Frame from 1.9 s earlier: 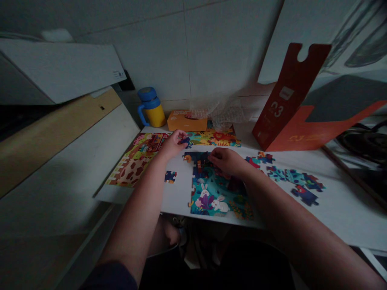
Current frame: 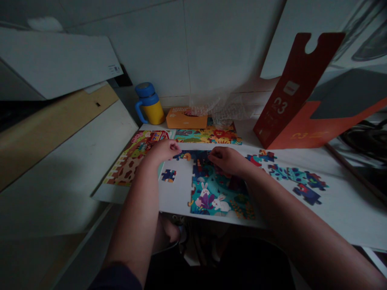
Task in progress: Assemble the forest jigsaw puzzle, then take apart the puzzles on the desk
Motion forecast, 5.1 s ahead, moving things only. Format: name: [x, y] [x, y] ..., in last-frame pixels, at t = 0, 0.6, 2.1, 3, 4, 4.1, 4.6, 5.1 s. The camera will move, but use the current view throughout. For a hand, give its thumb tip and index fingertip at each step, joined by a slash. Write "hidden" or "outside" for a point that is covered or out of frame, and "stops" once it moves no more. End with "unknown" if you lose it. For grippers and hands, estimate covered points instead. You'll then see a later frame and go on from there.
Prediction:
dark blue edge puzzle piece: [178, 155] [178, 155] [190, 154] [177, 154] [181, 156] stops
partly assembled forest puzzle: [220, 184] [220, 184] [231, 189] stops
left hand: [181, 152]/[179, 151] [183, 154]/[180, 151] [200, 153]/[198, 151] [178, 155]/[177, 151] [184, 155]/[181, 152] [184, 154]/[181, 152] [184, 153]/[183, 153] [183, 150]/[182, 152]
right hand: [209, 158]/[212, 162] [209, 158]/[213, 162] [214, 163]/[217, 157] [209, 158]/[209, 160] [208, 160]/[208, 162] [208, 160]/[209, 162] [216, 150]/[216, 153] [231, 143]/[236, 135]

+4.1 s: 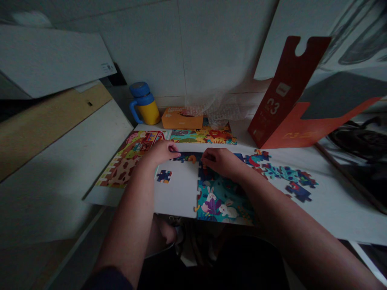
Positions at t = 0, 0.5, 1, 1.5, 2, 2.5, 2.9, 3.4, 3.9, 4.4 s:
teal puzzle piece with orange leaf: hidden hidden [228, 141] [226, 144] [212, 161] [211, 162] [211, 163] [210, 164] [203, 163] [197, 155]
left hand: [180, 155]/[177, 153] [180, 153]/[179, 154] [178, 151]/[178, 152] [177, 150]/[177, 152] [177, 149]/[177, 150] [178, 149]/[177, 151] [178, 150]/[177, 150] [179, 149]/[178, 151] [200, 157]/[199, 157] [198, 153]/[197, 149]
right hand: [204, 160]/[204, 162] [211, 151]/[211, 153] [226, 143]/[231, 135] [226, 143]/[225, 138] [210, 157]/[209, 156] [212, 158]/[211, 158] [214, 157]/[211, 157] [213, 158]/[210, 158] [205, 155]/[203, 156] [217, 144]/[214, 143]

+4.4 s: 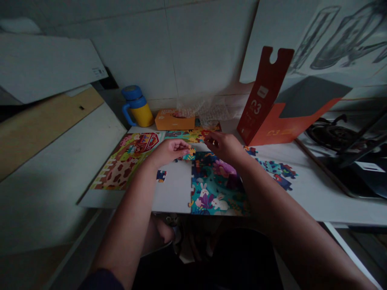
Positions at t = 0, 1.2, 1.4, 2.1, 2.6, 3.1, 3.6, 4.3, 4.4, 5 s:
teal puzzle piece with orange leaf: [189, 154] [184, 199] [184, 196] [186, 196] [187, 196] [185, 195] stops
left hand: [190, 153]/[189, 149] [182, 194]/[182, 193] [182, 192]/[182, 190] [184, 193]/[181, 192] [187, 191]/[183, 191] [189, 196]/[185, 191] [186, 203]/[188, 197] [183, 204]/[188, 198] [183, 204]/[189, 198] [178, 203]/[189, 201]
right hand: [208, 143]/[205, 142] [209, 204]/[204, 196] stops

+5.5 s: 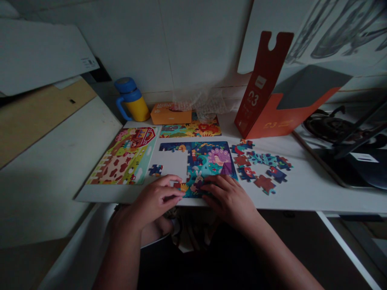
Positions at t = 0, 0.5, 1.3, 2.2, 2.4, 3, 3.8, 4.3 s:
puzzle piece with orange animal: hidden hidden [197, 131] [183, 167] [181, 173] stops
left hand: [178, 197]/[186, 197] [182, 195]/[187, 195] [197, 136]/[201, 130] [183, 167]/[182, 168] [180, 170]/[183, 172] [177, 171]/[183, 166] [185, 178]/[186, 172] [184, 176]/[184, 170]

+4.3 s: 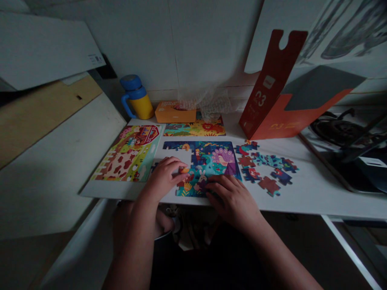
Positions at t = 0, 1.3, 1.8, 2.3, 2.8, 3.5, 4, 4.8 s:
left hand: [188, 174]/[187, 168] [186, 173]/[187, 169] [187, 174]/[182, 171] [180, 165]/[180, 166] [185, 169]/[180, 170] [185, 171]/[180, 171] [186, 172]/[183, 170] [159, 162]/[166, 158]
right hand: [210, 194]/[206, 188] [210, 194]/[206, 189] [210, 194]/[206, 188] [209, 195]/[204, 186] [196, 187]/[192, 178] [195, 188]/[191, 179] [195, 187]/[191, 180] [272, 194]/[271, 184]

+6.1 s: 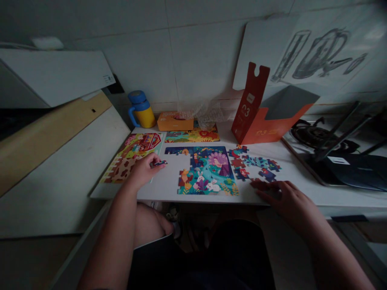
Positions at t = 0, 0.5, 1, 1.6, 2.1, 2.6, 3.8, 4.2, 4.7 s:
blue puzzle piece with orange corner: [160, 163] [175, 158] [179, 157] [185, 154] [186, 156] stops
left hand: [165, 164]/[159, 164] [177, 154]/[172, 153] [183, 153]/[181, 151] [184, 154]/[181, 152] [185, 153]/[187, 152] [183, 151]/[184, 152] [183, 154]/[185, 155] stops
right hand: [260, 191]/[268, 189] [260, 191]/[268, 188] [260, 188]/[266, 180] [228, 181]/[230, 181] [227, 181]/[230, 183] [227, 181]/[229, 183] [243, 158]/[244, 155] [241, 151]/[245, 149] [241, 147]/[247, 145]

